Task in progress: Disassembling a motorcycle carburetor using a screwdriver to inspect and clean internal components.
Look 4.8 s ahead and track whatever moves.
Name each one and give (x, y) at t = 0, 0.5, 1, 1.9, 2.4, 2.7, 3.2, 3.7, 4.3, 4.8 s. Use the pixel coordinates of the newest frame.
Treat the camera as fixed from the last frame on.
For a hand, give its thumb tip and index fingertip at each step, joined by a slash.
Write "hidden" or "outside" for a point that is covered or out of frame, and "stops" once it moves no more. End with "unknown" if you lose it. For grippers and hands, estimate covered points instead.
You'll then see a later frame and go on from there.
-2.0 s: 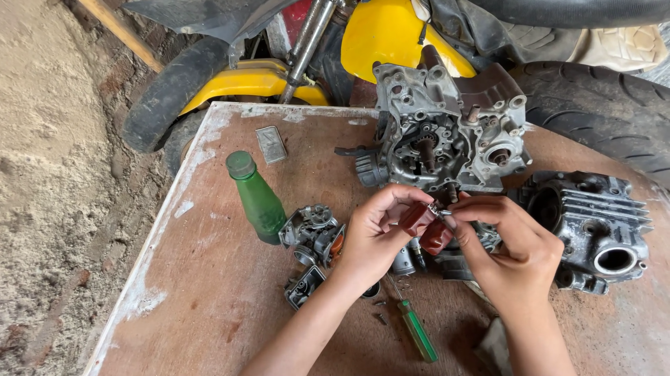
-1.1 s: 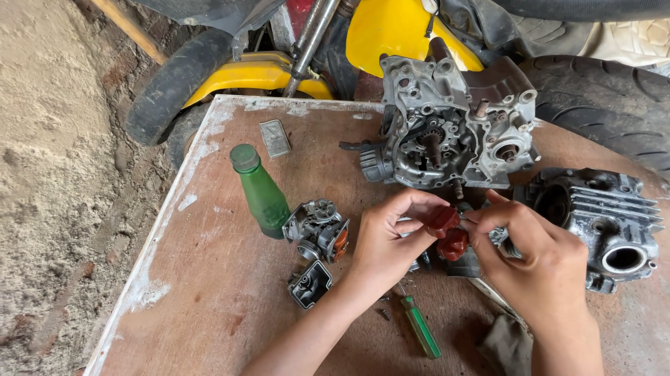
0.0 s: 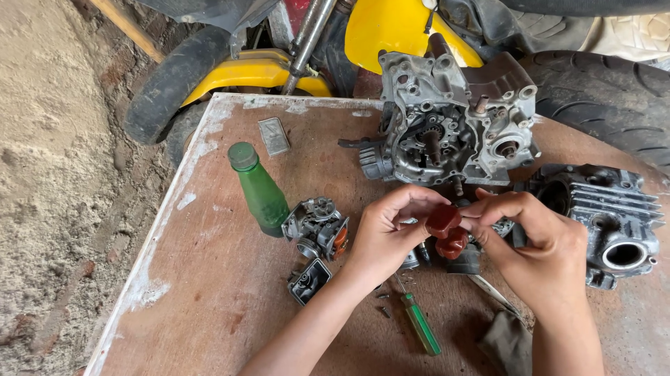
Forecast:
dark red carburetor float: (448, 230) (432, 229) (441, 229) (437, 208) (431, 209) (409, 231) (381, 253) (380, 255) (374, 263) (384, 278)
left hand: (445, 230)/(444, 204) (437, 229)/(433, 205) (435, 223)/(444, 189) (434, 224)/(439, 196) (426, 223)/(425, 197) (403, 243)/(402, 217) (365, 248)/(362, 245) (359, 254)/(363, 242) (352, 254)/(357, 252) (377, 270)/(360, 261)
right hand: (470, 224)/(486, 227) (469, 225)/(478, 205) (464, 224)/(467, 203) (447, 229)/(451, 192) (439, 240)/(430, 189) (427, 249)/(416, 222) (406, 296)/(401, 296) (394, 307)/(397, 298) (388, 279)/(384, 273) (413, 263)/(413, 258)

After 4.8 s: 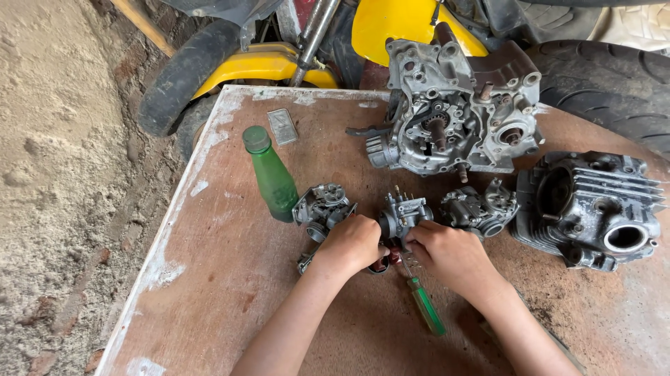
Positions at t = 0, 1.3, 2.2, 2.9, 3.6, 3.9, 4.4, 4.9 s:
carburetor body with orange float: (323, 210) (342, 210) (393, 205) (399, 207) (401, 215) (402, 216) (408, 215) (414, 214)
left hand: (382, 253)/(366, 245) (362, 200)/(349, 183) (392, 185)/(389, 168) (393, 183)/(391, 178) (396, 187)/(394, 187) (397, 187)/(395, 189) (402, 187)/(405, 185) (412, 224)/(408, 183)
right hand: (417, 248)/(416, 244) (419, 239)/(417, 228) (408, 235)/(412, 222) (413, 233)/(416, 218) (420, 232)/(420, 222) (422, 231)/(428, 225) (426, 229)/(437, 220) (429, 231)/(435, 221)

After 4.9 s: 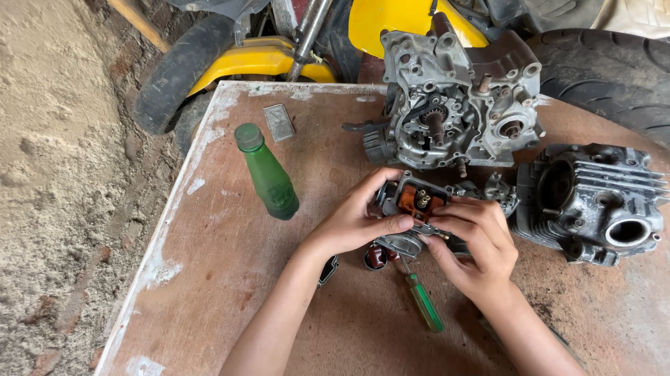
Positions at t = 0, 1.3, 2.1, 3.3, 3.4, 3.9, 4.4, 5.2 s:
carburetor body with orange float: (408, 212) (384, 220) (400, 206) (412, 175) (414, 174) (413, 177) (399, 187) (423, 292)
green-handled screwdriver: (417, 289) (417, 289) (417, 289) (417, 289) (417, 289) (417, 289) (417, 289) (449, 286)
left hand: (408, 222)/(405, 180) (378, 243)/(384, 195) (402, 214)/(393, 149) (371, 170)/(371, 146) (375, 179)/(369, 144) (380, 181)/(372, 144) (392, 172)/(376, 150) (408, 266)/(395, 240)
right hand: (425, 229)/(431, 218) (398, 245)/(397, 187) (389, 240)/(422, 195) (449, 203)/(443, 169) (454, 201)/(439, 168) (450, 199)/(433, 175) (434, 214)/(417, 185) (444, 301)/(454, 248)

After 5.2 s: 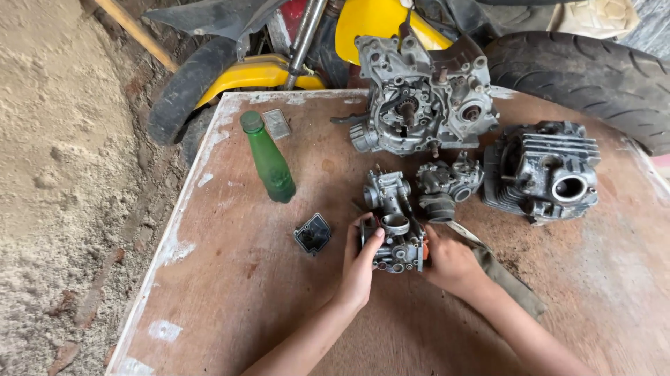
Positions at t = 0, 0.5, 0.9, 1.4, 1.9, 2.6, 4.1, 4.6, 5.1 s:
green plastic bottle: (269, 160) (269, 160) (269, 160) (269, 160) (269, 160) (269, 160) (271, 157) (322, 182) (332, 211)
white toothbrush: (464, 232) (464, 232) (464, 232) (464, 232) (464, 232) (464, 232) (508, 191) (533, 188) (528, 192)
green-handled screwdriver: (421, 249) (437, 247) stops
left hand: (385, 230)/(375, 214) (387, 235)/(380, 216) (388, 219)/(377, 208) (399, 235)/(380, 223) (382, 230)/(371, 222) (322, 196)/(319, 186) (302, 172)/(243, 152) (322, 194)/(318, 161) (322, 215)/(348, 194)
right hand: (425, 274)/(432, 227) (444, 235)/(444, 227) (417, 268)/(420, 212) (418, 271)/(423, 217) (421, 257)/(427, 209) (488, 223)/(482, 213) (522, 195)/(528, 186) (572, 184)/(572, 180) (564, 183)/(563, 182)

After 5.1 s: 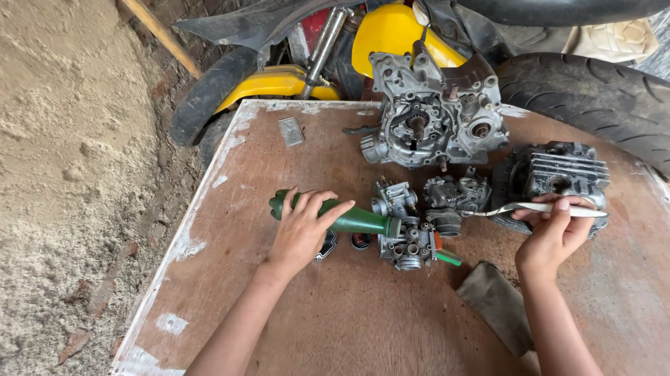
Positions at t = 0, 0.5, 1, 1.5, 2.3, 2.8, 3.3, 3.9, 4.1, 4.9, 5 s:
green plastic bottle: (335, 216) (337, 211) (339, 206) (340, 210) (283, 171) (268, 166) stops
white toothbrush: (530, 208) (529, 208) (526, 207) (508, 209) (426, 193) (400, 192) (407, 188) (400, 199) (402, 191) (387, 187) (381, 190)
left hand: (325, 220)/(351, 201) (320, 215)/(357, 201) (325, 214)/(367, 197) (327, 214)/(364, 203) (308, 185)/(276, 155) (295, 181)/(244, 157) (383, 262)/(366, 220) (382, 261)/(378, 222) stops
right hand: (568, 202)/(567, 200) (567, 201)/(566, 199) (565, 201)/(564, 199) (557, 206)/(556, 201) (438, 176)/(446, 170) (403, 170)/(410, 167) (412, 168)/(417, 166) (400, 177)/(407, 174) (407, 166)/(413, 165) (382, 173)/(383, 169) (376, 175)/(377, 172)

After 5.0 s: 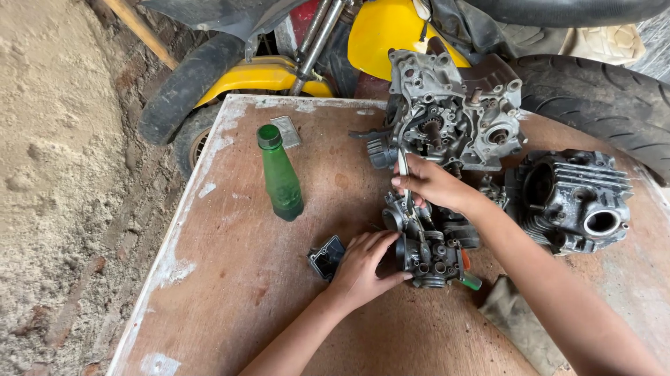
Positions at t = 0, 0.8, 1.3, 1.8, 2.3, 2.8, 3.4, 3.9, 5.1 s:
white toothbrush: (409, 198) (417, 201) (414, 206) (420, 203) (423, 201) (426, 207) (426, 201) (427, 202) (420, 206)
right hand: (396, 179)/(395, 176) (403, 181)/(407, 184) (402, 186)/(405, 184) (412, 178)/(415, 174) (414, 175)/(418, 171) (421, 173)/(425, 170) (420, 174)/(426, 171) (422, 174)/(427, 171) (412, 183)/(414, 177)

